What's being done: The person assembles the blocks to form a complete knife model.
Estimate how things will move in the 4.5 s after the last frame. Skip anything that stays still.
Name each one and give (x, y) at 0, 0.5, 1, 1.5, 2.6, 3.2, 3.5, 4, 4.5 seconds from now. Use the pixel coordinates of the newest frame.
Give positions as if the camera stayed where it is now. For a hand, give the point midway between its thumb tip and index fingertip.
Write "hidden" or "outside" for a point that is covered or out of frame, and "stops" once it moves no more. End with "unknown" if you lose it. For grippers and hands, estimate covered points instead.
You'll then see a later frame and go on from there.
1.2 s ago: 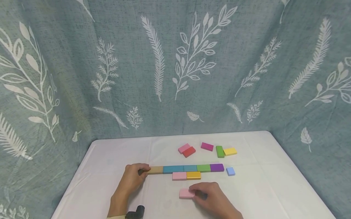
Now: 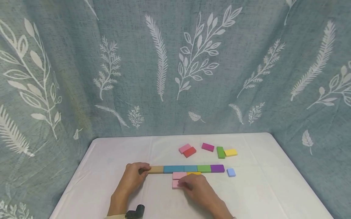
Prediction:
yellow rectangular block: (231, 153) (231, 153) (231, 153) hidden (230, 153) (232, 154) (235, 159) (222, 172) (202, 178)
right hand: (171, 183) (172, 182) (176, 178) (205, 155) (225, 151) (227, 152) (230, 157) (217, 169) (197, 175)

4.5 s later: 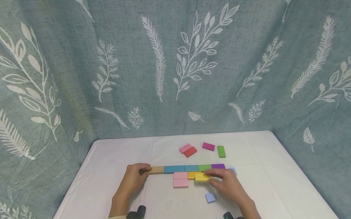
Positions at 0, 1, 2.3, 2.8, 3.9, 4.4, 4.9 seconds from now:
yellow rectangular block: (202, 178) (195, 182) stops
green rectangular block: (222, 151) (222, 151) (221, 151) (225, 151) (235, 161) (220, 178) (193, 188)
right hand: (198, 175) (190, 180) (209, 152) (219, 151) (231, 160) (216, 175) (191, 185)

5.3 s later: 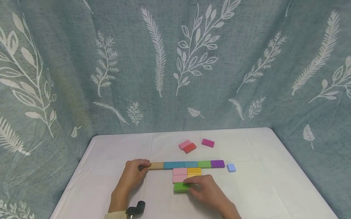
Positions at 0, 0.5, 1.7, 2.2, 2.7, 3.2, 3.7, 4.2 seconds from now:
left hand: (144, 165) (144, 165) (145, 165) (161, 166) (174, 186) stops
right hand: (179, 184) (175, 184) (174, 184) (194, 161) (209, 145) (209, 140) (205, 139) (204, 141)

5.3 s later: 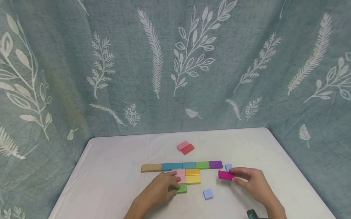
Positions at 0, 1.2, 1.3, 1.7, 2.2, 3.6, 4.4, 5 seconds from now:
magenta rectangular block: (226, 176) (194, 187) stops
red rectangular block: (188, 149) (188, 149) (188, 149) (188, 149) (188, 149) (188, 150) (196, 151) (222, 163)
right hand: (221, 173) (189, 184) (189, 184) (188, 185) (187, 184) (185, 149) (192, 149) (218, 161)

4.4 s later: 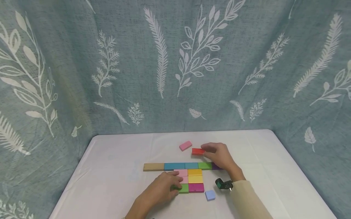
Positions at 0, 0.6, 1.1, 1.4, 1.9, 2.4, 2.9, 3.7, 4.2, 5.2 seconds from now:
red rectangular block: (199, 151) (226, 164) (215, 169) (210, 171) stops
rose pink rectangular block: (185, 146) (185, 146) (185, 146) (185, 146) (185, 146) (185, 146) (185, 146) (185, 146) (185, 146) (198, 149)
right hand: (195, 150) (221, 162) (211, 166) (206, 167) (205, 168) (204, 169) (203, 169) (187, 140) (180, 140) (194, 147)

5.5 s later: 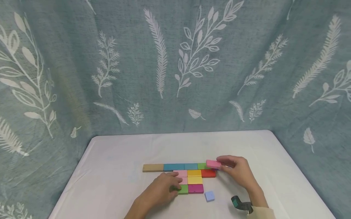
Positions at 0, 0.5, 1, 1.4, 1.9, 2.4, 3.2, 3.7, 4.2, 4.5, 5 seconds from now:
rose pink rectangular block: (214, 164) (219, 175) (210, 179) stops
small light blue square block: (230, 169) (230, 169) (230, 169) (230, 169) (230, 169) (230, 169) (230, 169) (231, 170) (228, 168) (222, 169) (219, 171)
right hand: (209, 161) (213, 172) (206, 175) (205, 177) (203, 176) (203, 175) (224, 162) (224, 166) (221, 165) (215, 166) (211, 167)

